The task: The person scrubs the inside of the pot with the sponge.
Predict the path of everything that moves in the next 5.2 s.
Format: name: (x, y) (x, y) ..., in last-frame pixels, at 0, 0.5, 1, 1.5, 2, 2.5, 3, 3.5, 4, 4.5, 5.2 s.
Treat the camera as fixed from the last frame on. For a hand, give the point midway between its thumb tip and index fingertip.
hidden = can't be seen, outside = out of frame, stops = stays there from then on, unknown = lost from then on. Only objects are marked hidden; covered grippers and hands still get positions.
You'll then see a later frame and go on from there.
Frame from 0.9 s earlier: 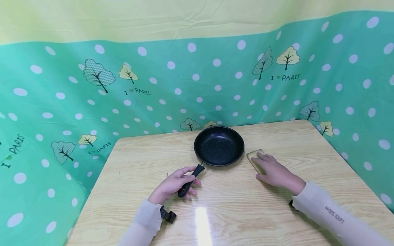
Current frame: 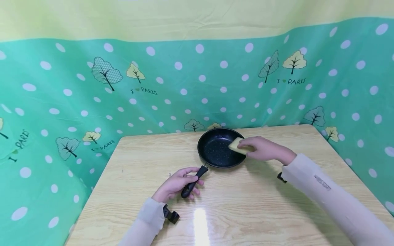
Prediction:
yellow-green sponge: (241, 147) (237, 151) (236, 156) (235, 159) (232, 161) (228, 161) (226, 161) (220, 161) (215, 160) (209, 157) (204, 152)
right hand: (241, 151) (235, 151) (233, 154) (232, 157) (231, 160) (224, 161) (221, 161) (215, 161) (210, 159) (203, 158) (198, 151)

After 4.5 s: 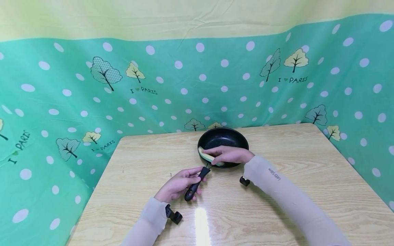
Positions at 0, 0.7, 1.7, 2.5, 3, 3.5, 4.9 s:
yellow-green sponge: (210, 157) (205, 152) (204, 146) (207, 139) (211, 136) (216, 131) (225, 133)
right hand: (204, 158) (199, 151) (198, 144) (201, 139) (203, 138) (209, 140) (224, 143)

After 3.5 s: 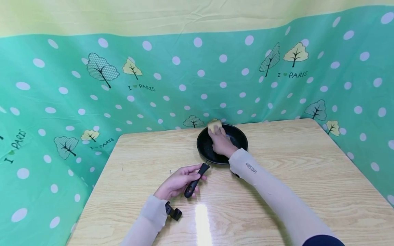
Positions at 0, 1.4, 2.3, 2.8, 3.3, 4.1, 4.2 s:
yellow-green sponge: (215, 128) (224, 130) (231, 132) (235, 134) (238, 139) (236, 156) (236, 158)
right hand: (208, 137) (223, 139) (230, 143) (233, 148) (234, 152) (228, 158) (227, 159)

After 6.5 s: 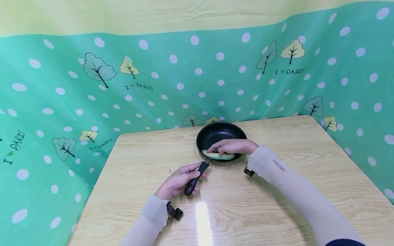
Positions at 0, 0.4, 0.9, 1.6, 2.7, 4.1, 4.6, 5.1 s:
yellow-green sponge: (218, 156) (213, 154) (207, 150) (204, 146) (206, 134) (217, 129) (222, 129) (229, 129)
right hand: (211, 154) (207, 154) (201, 149) (198, 143) (201, 135) (214, 140) (220, 139) (226, 141)

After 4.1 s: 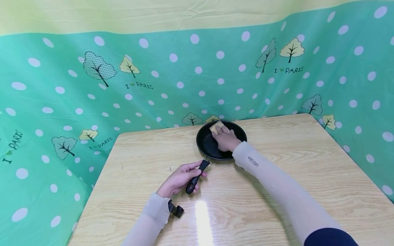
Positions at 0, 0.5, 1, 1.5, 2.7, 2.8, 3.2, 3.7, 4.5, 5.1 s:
yellow-green sponge: (217, 128) (222, 128) (228, 128) (233, 129) (242, 135) (242, 135) hidden hidden (231, 154) (225, 154)
right hand: (214, 138) (220, 137) (226, 140) (230, 143) (235, 150) (235, 150) (234, 150) (231, 152) (222, 155) (218, 155)

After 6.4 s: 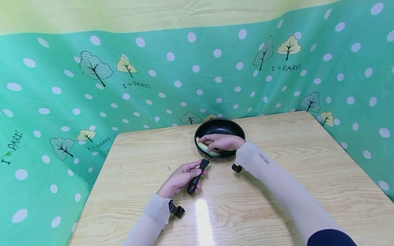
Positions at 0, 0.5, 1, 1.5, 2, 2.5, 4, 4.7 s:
yellow-green sponge: (206, 148) (202, 143) (202, 138) (204, 132) (209, 129) (215, 127) (228, 126) (233, 127)
right hand: (200, 147) (196, 142) (195, 136) (198, 132) (202, 131) (209, 136) (225, 139) (229, 143)

